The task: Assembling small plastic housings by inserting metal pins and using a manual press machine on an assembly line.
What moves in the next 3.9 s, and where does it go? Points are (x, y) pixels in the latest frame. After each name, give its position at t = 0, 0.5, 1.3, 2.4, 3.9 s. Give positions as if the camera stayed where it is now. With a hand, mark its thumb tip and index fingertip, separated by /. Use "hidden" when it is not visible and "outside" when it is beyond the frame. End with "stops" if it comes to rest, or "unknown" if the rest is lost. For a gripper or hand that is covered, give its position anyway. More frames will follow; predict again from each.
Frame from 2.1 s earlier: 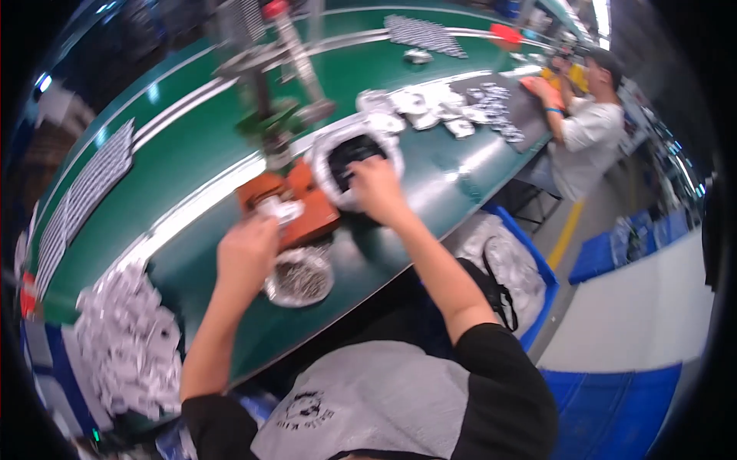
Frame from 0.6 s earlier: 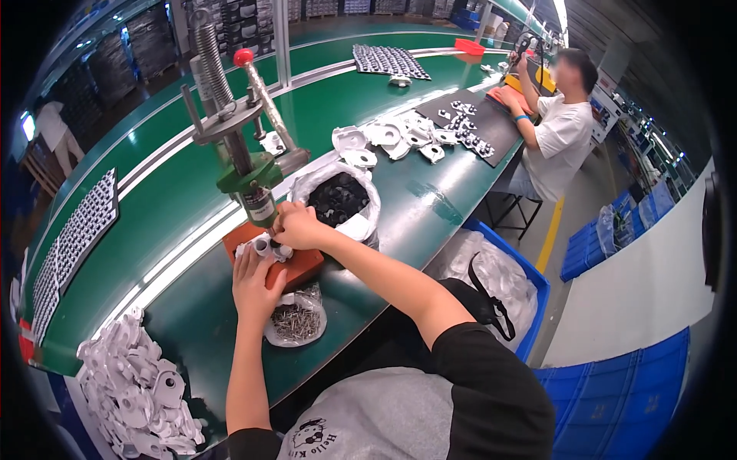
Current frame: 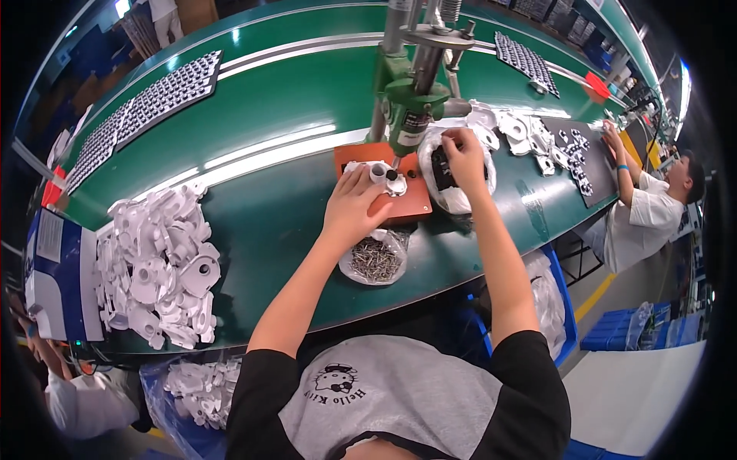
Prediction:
left hand: (385, 204)/(380, 184) (371, 192)/(377, 181) (372, 193)/(378, 180) (367, 192)/(373, 181) (374, 194)/(377, 182)
right hand: (444, 138)/(445, 134) (380, 253)/(380, 250) (371, 242)/(371, 241) (360, 249)/(361, 246) (416, 168)/(410, 163)

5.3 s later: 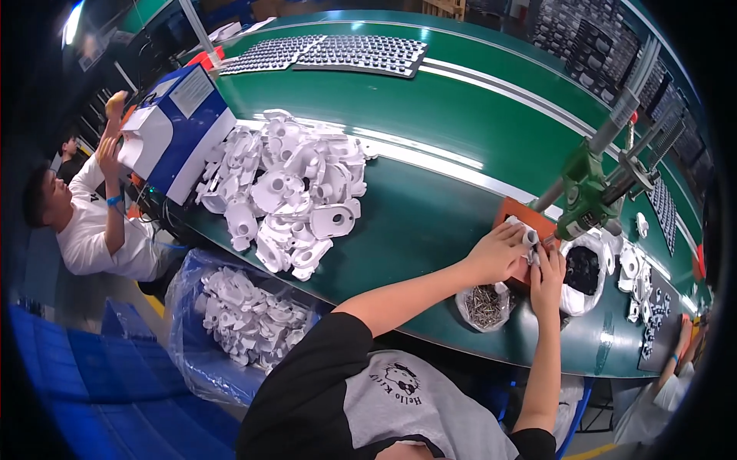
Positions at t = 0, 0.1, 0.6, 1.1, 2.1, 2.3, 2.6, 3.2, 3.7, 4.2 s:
white plastic housing: (525, 238) (525, 240) (534, 234) (532, 241) (465, 139) (443, 128) stops
press lever with red knob: (630, 138) (630, 138) (613, 196) (600, 300) (619, 196) stops
white plastic housing cover: hidden hidden hidden hidden hidden hidden (331, 211) (477, 296) (486, 317) (499, 311)
white plastic housing body: hidden hidden hidden hidden (625, 270) (608, 265) (614, 280) (510, 307) (501, 301) (513, 297)
left hand: (515, 256)/(525, 243) (516, 258)/(525, 245) (514, 256)/(521, 249) (509, 255)/(516, 248) (444, 171)/(433, 146) (364, 208)/(354, 177) (337, 213)/(331, 200) (483, 260)/(498, 266) (495, 284)/(508, 289) (503, 311)/(497, 295)
right hand: (533, 266)/(538, 247) (533, 275)/(537, 256) (657, 145)/(646, 139) (575, 363)/(579, 354) (615, 274)/(622, 261) (598, 276)/(603, 267) (610, 277)/(612, 281) (528, 302)/(516, 289) (501, 292)/(516, 276) (517, 286)/(525, 277)

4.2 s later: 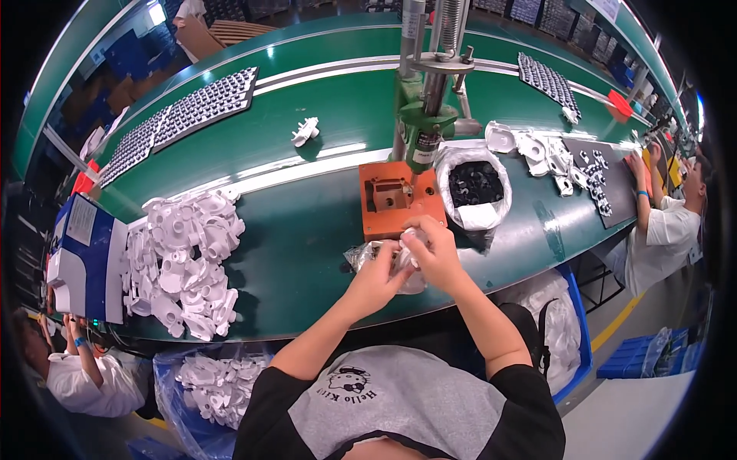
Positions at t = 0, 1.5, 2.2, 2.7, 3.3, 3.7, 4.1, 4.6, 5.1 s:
white plastic housing cover: (403, 267) (391, 193) stops
white plastic housing body: (409, 247) (400, 192) stops
left hand: (408, 265)/(396, 254) (397, 214)/(401, 198) (402, 218)/(402, 200) (397, 215)/(401, 199) stops
right hand: (403, 236)/(409, 223) (430, 180)/(428, 170) (415, 192)/(419, 189) (412, 210)/(416, 203) (393, 276)/(392, 272) (388, 278)/(388, 273) (406, 237)/(406, 230) (421, 184)/(425, 174) (420, 182)/(418, 172)

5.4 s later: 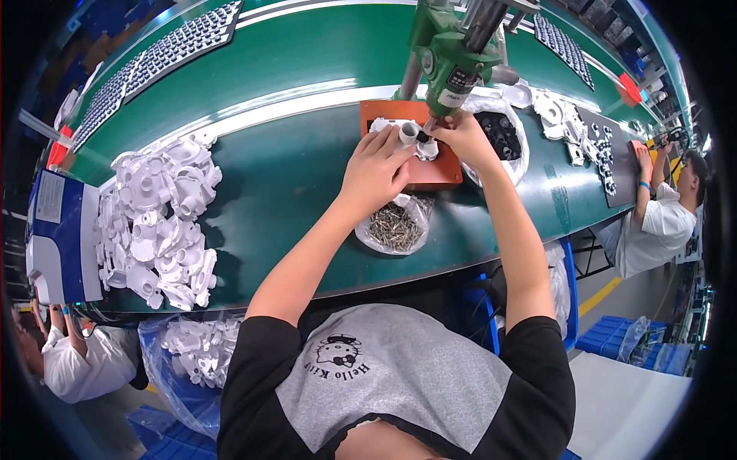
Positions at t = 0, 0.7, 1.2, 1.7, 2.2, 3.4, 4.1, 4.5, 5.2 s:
press lever with red knob: hidden (515, 57) (522, 160) (540, 14) (495, 36) stops
white plastic housing cover: (403, 136) (411, 142) (392, 137) (397, 139) (315, 66) (350, 48) stops
white plastic housing body: (410, 135) (418, 141) (398, 138) (399, 141) (314, 67) (349, 51) stops
white plastic housing cover: hidden hidden hidden hidden hidden (319, 237) (384, 236) (395, 196) (406, 135)
white plastic housing body: hidden hidden hidden hidden hidden (492, 213) (398, 241) (404, 200) (413, 136)
left hand: (403, 163)/(409, 147) (405, 167)/(411, 151) (395, 164)/(403, 148) (413, 147)/(414, 112) (316, 83)/(300, 61) (296, 254)/(303, 250) (380, 230)/(363, 207) (387, 208)/(378, 202) (407, 152)/(407, 138)
right hand: (428, 128)/(427, 118) outside (549, 266)/(539, 264) outside (508, 96)/(511, 79) (507, 213)/(499, 184) (411, 242)/(398, 209) (429, 213)/(434, 181) (479, 155)/(479, 152)

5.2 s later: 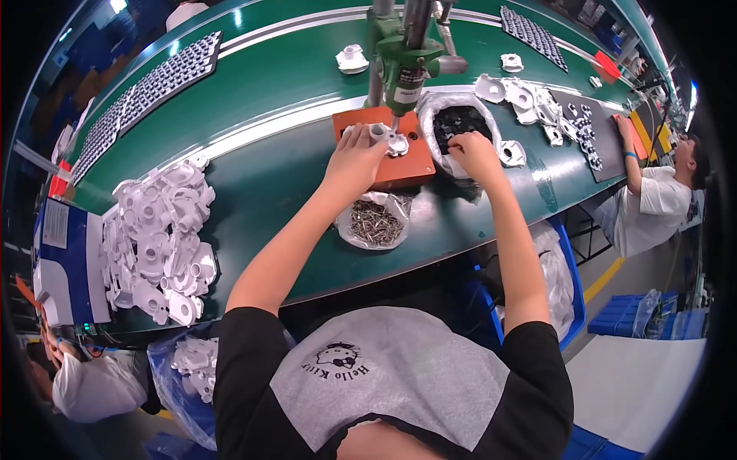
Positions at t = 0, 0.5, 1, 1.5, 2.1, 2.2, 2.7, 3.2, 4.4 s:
press lever with red knob: (446, 37) hidden hidden hidden hidden hidden hidden hidden (475, 30)
left hand: (381, 153)/(380, 141) (394, 183)/(382, 147) stops
right hand: (452, 148)/(452, 145) (411, 128)/(414, 123) (400, 132)/(406, 130) (405, 172)/(408, 166) (397, 230)/(394, 224) (397, 228)/(394, 224) (410, 143)/(410, 141) (405, 128)/(403, 127) outside

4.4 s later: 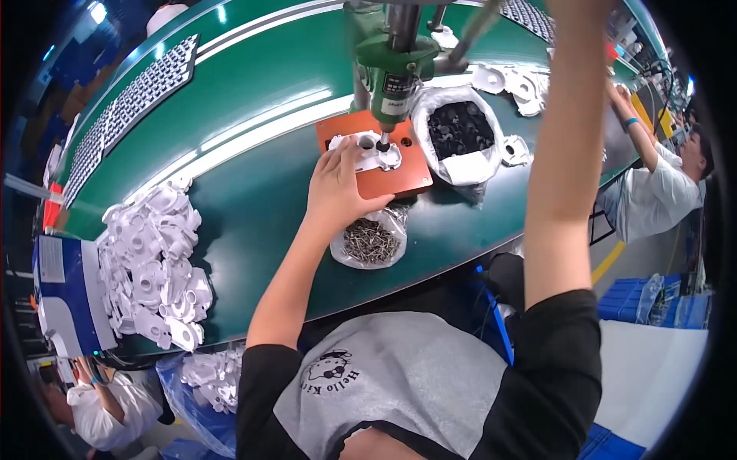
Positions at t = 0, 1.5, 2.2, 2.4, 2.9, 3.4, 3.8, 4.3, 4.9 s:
press lever with red knob: (481, 23) outside stops
white plastic housing cover: (363, 149) (275, 96) stops
white plastic housing body: (368, 148) (276, 99) stops
white plastic housing cover: hidden hidden (208, 267) (207, 265) (265, 235) (342, 250) (364, 243) (363, 259) (367, 265)
white plastic housing body: (515, 151) (527, 164) (506, 183) (515, 185) (471, 202) (364, 263) (388, 254) (380, 267) (384, 270)
left hand: (397, 196)/(368, 137) (260, 159)/(236, 135) (211, 274)/(197, 266) (210, 272)/(195, 268) (253, 255)/(235, 241) (327, 274)/(337, 246) (357, 275)/(355, 245) (378, 285)/(360, 257) (388, 280)/(361, 262)

